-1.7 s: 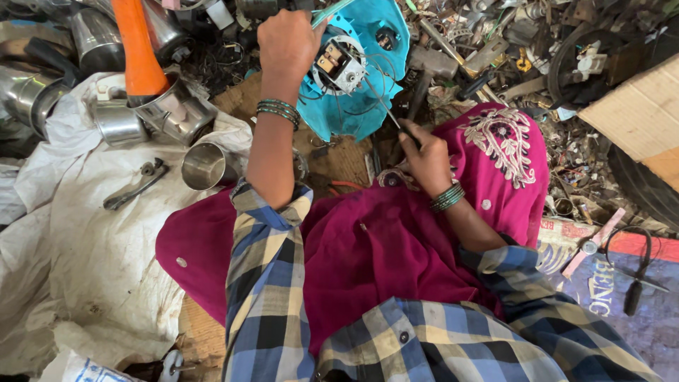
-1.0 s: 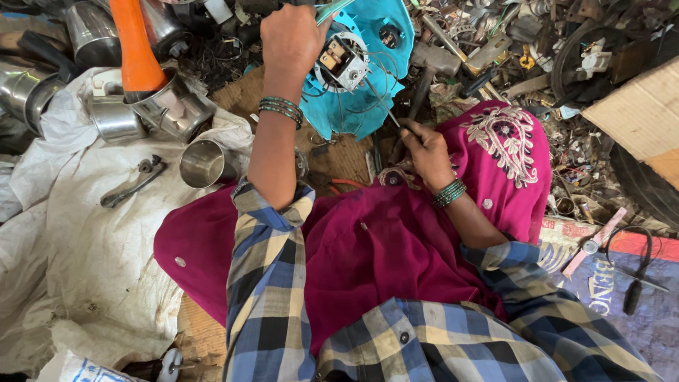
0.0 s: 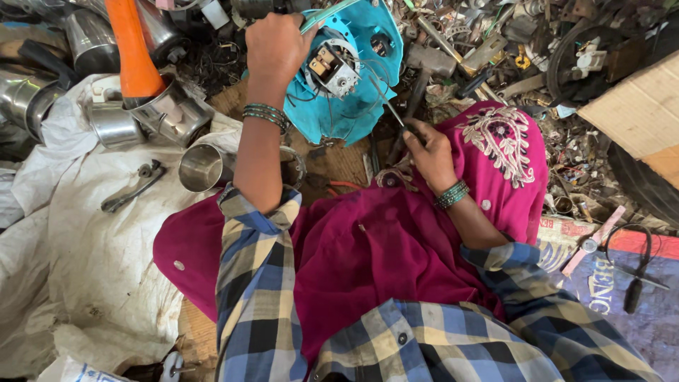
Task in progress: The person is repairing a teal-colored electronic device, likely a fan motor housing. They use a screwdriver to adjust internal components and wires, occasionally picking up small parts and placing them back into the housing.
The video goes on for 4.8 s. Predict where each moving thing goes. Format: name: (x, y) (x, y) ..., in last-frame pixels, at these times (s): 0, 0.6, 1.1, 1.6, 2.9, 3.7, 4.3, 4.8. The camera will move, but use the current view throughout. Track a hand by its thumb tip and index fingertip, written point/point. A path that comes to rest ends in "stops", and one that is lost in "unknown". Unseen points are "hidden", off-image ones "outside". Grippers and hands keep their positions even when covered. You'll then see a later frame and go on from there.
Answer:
teal plastic motor housing: (344, 69) (345, 74) (344, 83) stops
long screwdriver with dark handle: (396, 115) (391, 116) (387, 126) (386, 127) (382, 124) stops
left hand: (317, 26)/(299, 26) (323, 33)/(304, 31) (338, 77)/(321, 55) (220, 139)/(202, 91) (264, 136)/(236, 95) stops
right hand: (405, 135)/(404, 121) (398, 130)/(396, 118) (396, 139)/(397, 127) (392, 141)/(396, 125) stops

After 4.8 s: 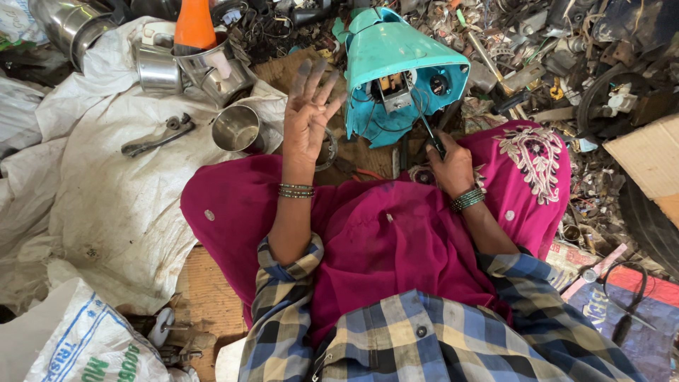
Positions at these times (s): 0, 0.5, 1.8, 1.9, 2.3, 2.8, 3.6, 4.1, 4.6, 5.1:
long screwdriver with dark handle: (425, 124) (426, 125) (426, 125) (426, 125) (426, 125) (431, 130) (435, 120) (429, 118) (433, 117) (444, 106)
left hand: (323, 109)/(308, 63) (323, 111)/(310, 64) (317, 101)/(303, 65) (308, 96)/(300, 65) (296, 92)/(289, 67) (360, 108)/(341, 70) (357, 106)/(346, 71) (349, 118)/(338, 74) stops
right hand: (429, 147)/(436, 129) (428, 147)/(436, 129) (428, 148)/(435, 130) (428, 148)/(435, 130) (428, 148)/(435, 130) (438, 158)/(448, 136) (438, 140)/(446, 122) (439, 135)/(434, 122) (434, 127)/(439, 110) (460, 132)/(450, 104)

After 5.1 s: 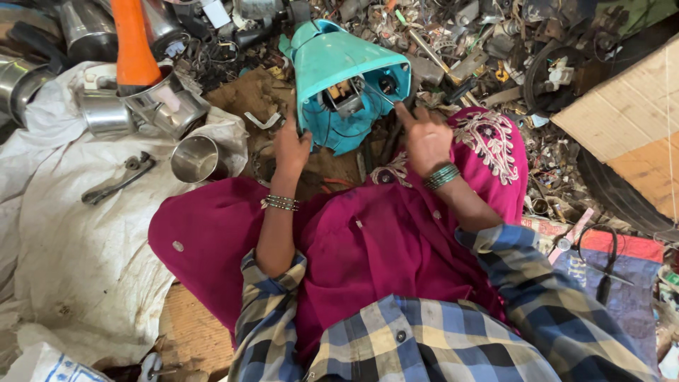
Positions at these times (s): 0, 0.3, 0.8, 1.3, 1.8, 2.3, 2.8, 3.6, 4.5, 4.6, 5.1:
long screwdriver with dark handle: (393, 104) (383, 119) (388, 112) (387, 88) (389, 108) (395, 111) (389, 112) (387, 91) (389, 126) (398, 129) (383, 141)
left hand: (306, 134)/(289, 95) (306, 134)/(289, 94) (306, 137)/(293, 91) (310, 137)/(297, 91) (313, 136)/(292, 92) (314, 136)/(293, 92) (314, 136)/(293, 90) (312, 136)/(296, 89) (321, 131)/(295, 96) stops
right hand: (413, 126)/(398, 102) (391, 128)/(384, 117) (396, 115)/(395, 114) (395, 103)/(392, 81) (394, 110)/(399, 111) (398, 125)/(402, 111) (394, 127)/(397, 114) (394, 110)/(392, 88) (396, 151)/(403, 131) (399, 157)/(405, 134) (395, 164)/(394, 145)

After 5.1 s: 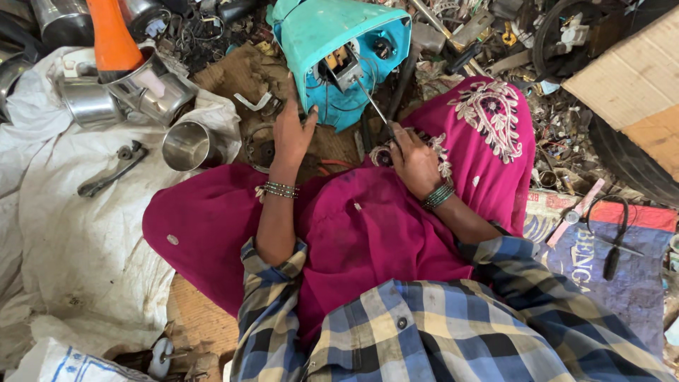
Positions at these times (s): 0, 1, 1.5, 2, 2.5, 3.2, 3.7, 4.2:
long screwdriver with dark handle: (383, 118) (365, 104) (363, 103) (360, 109) (360, 105) (361, 106) (356, 104) (364, 106)
left hand: (315, 108)/(284, 73) (313, 115)/(286, 76) (312, 115)/(284, 76) (321, 110)/(279, 76) (318, 110)/(281, 75) (315, 114)/(282, 75) (311, 120)/(281, 76) (307, 121)/(279, 80)
right hand: (395, 143)/(394, 122) (372, 122)/(373, 100) (370, 123)/(370, 102) (371, 123)/(363, 107) (372, 122)/(364, 105) (371, 122)/(363, 104) (364, 110)/(361, 117) (359, 119)/(365, 105)

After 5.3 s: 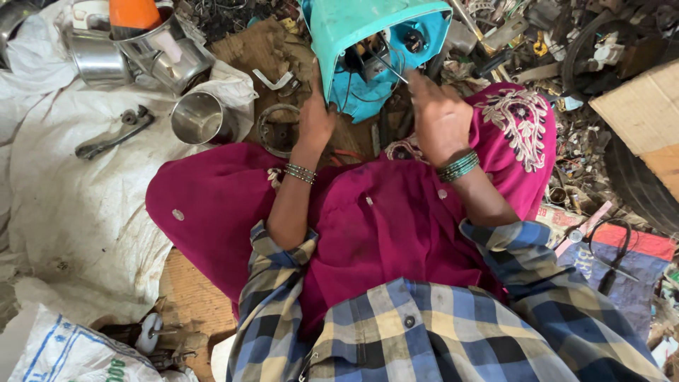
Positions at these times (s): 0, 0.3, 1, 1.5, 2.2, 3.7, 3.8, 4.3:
teal plastic motor housing: (375, 40) (380, 41) (382, 35) (378, 41) (358, 39) (370, 42) (371, 44) (382, 46)
long screwdriver with dark handle: (406, 82) (402, 84) (412, 88) (430, 95) (423, 94) (424, 102) (417, 100) (405, 93)
left hand: (332, 107)/(309, 59) (335, 105)/(311, 56) (344, 108)/(325, 92) (371, 108)/(359, 83) (346, 77)/(347, 76) (355, 97)/(350, 95) (356, 95)/(352, 93) (365, 96)/(363, 100)
right hand: (415, 105)/(412, 73) (408, 101)/(424, 95) (418, 118)/(423, 109) (431, 112)/(430, 104) (426, 109)/(423, 99) (428, 125)/(435, 103) (422, 125)/(424, 103) (407, 116)/(407, 93)

